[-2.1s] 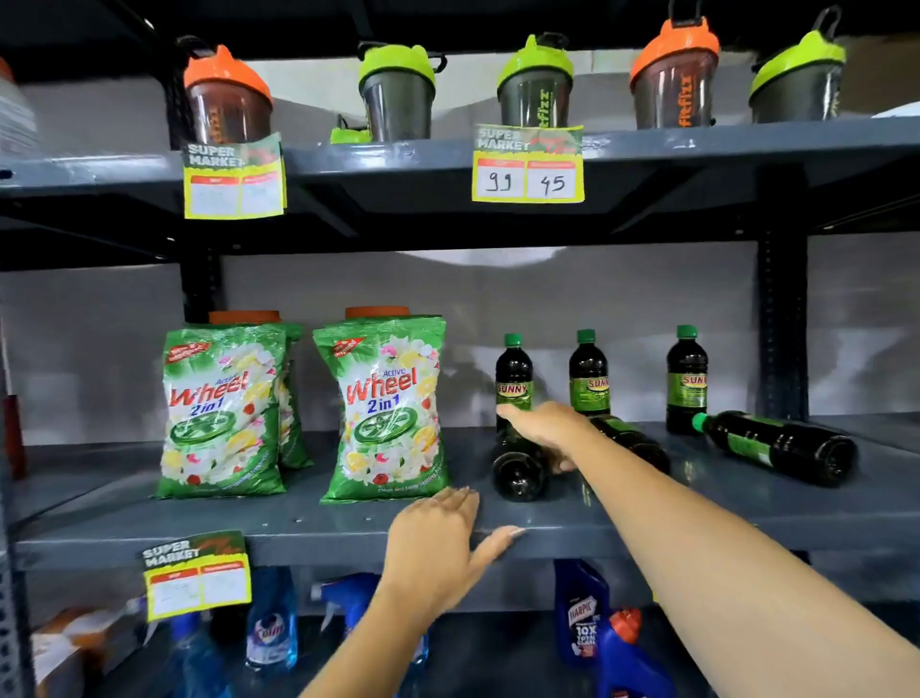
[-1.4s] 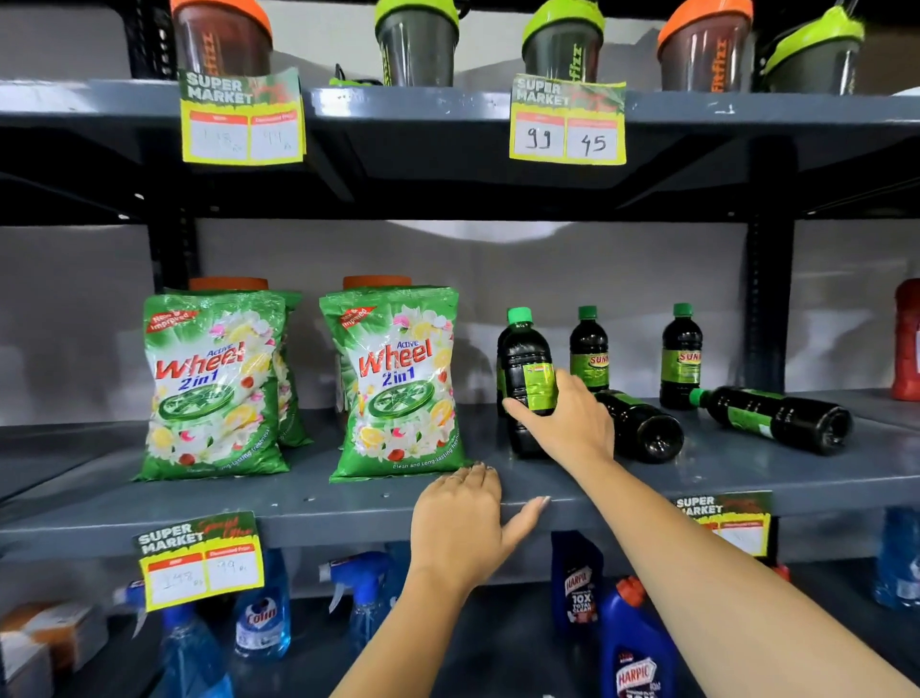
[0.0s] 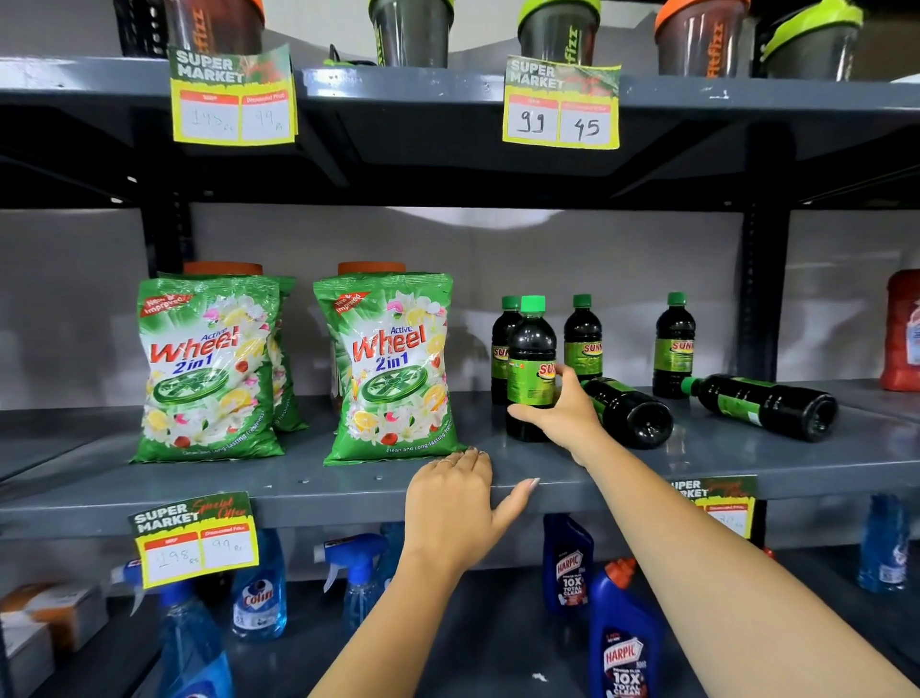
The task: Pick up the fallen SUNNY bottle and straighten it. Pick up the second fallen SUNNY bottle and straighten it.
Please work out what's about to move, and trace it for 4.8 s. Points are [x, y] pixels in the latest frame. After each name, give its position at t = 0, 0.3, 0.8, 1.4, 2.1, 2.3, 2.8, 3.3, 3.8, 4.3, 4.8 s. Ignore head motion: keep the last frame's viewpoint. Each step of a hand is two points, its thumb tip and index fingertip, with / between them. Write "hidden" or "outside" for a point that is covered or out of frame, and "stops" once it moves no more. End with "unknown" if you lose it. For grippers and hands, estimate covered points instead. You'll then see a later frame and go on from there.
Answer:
dark SUNNY bottle with green cap: [532, 370] [534, 370] [532, 368] [550, 382] stops
dark SUNNY bottle with green cap: [627, 412] [627, 412] [627, 412] [627, 412] [627, 412] [627, 412] [634, 405] [637, 362] [631, 363] stops
left hand: [524, 474]/[477, 475] [524, 474]/[476, 474] [525, 474]/[474, 477] [530, 475]/[479, 482] [556, 474]/[527, 429] [674, 510]/[646, 475] [662, 487]/[638, 473] [662, 486]/[643, 466] stops
right hand: [508, 410]/[544, 369] [513, 408]/[539, 368] [510, 390]/[536, 374] [526, 411]/[556, 389] [664, 341]/[662, 342] [650, 348]/[651, 374] [615, 375]/[632, 393] [610, 396]/[646, 368] [611, 402]/[631, 361] [616, 403]/[638, 352] [613, 403]/[624, 375]

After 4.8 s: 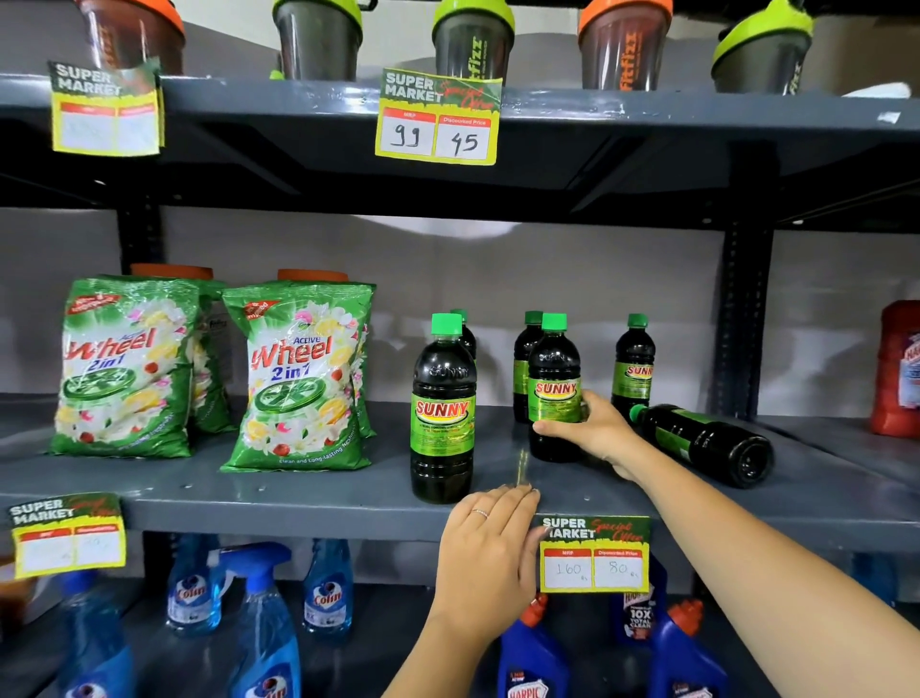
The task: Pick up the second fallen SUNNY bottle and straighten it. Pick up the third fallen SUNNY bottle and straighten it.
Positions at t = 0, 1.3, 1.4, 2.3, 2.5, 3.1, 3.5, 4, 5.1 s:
dark SUNNY bottle with green cap: [555, 389] [566, 414] stops
dark SUNNY bottle with green cap: [701, 442] [701, 442] [701, 442] [697, 399] [695, 392] [695, 394] [687, 392] [688, 393] [749, 419]
left hand: [542, 526]/[538, 497] [541, 526]/[533, 499] [530, 523]/[529, 484] [757, 534]/[655, 473] [756, 524]/[651, 478] [760, 522]/[658, 467] [757, 516]/[656, 479] [759, 526]/[659, 464] [737, 520]/[660, 451]
right hand: [529, 429]/[559, 398] [537, 463]/[565, 419] [595, 405]/[632, 364] [674, 393]/[703, 412] [663, 414]/[710, 398] [668, 424]/[700, 387] [666, 432]/[691, 396] [664, 430]/[693, 397] [791, 416]/[829, 386]

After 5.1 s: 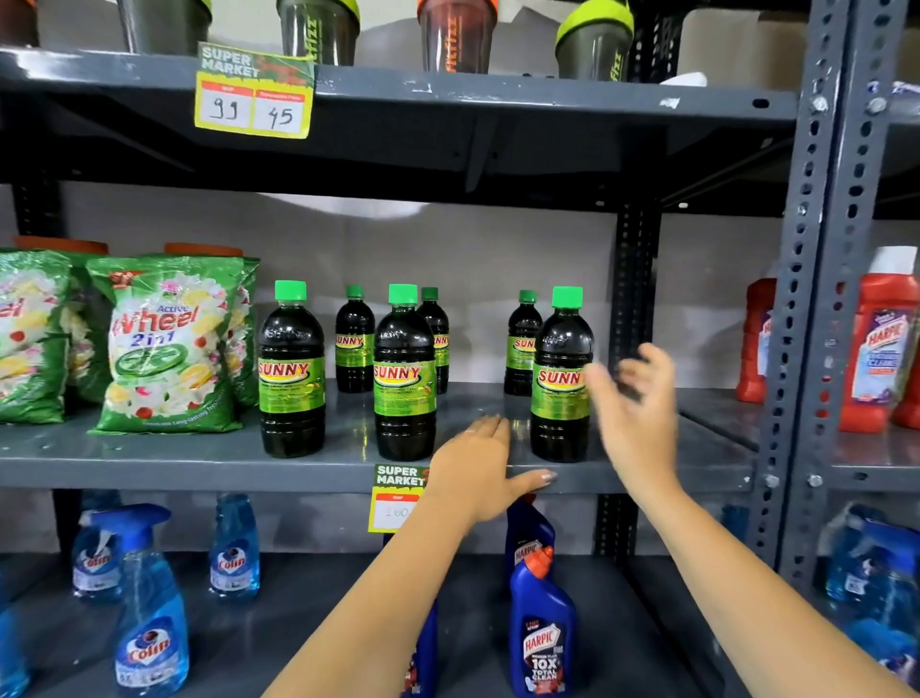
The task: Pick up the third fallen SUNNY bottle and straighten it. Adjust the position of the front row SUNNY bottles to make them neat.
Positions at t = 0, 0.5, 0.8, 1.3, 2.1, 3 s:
dark SUNNY bottle with green cap: [404, 374] [404, 374] [407, 374] [419, 375] stops
left hand: [548, 466]/[503, 411] [294, 403]/[237, 368] [315, 435]/[279, 398] [325, 441]/[289, 404] [423, 434]/[382, 393] [446, 444]/[419, 417]
right hand: [585, 371]/[631, 347] [382, 423]/[423, 380] [375, 445]/[410, 403] [395, 443]/[426, 397] [533, 411]/[604, 364] [527, 448]/[557, 409]

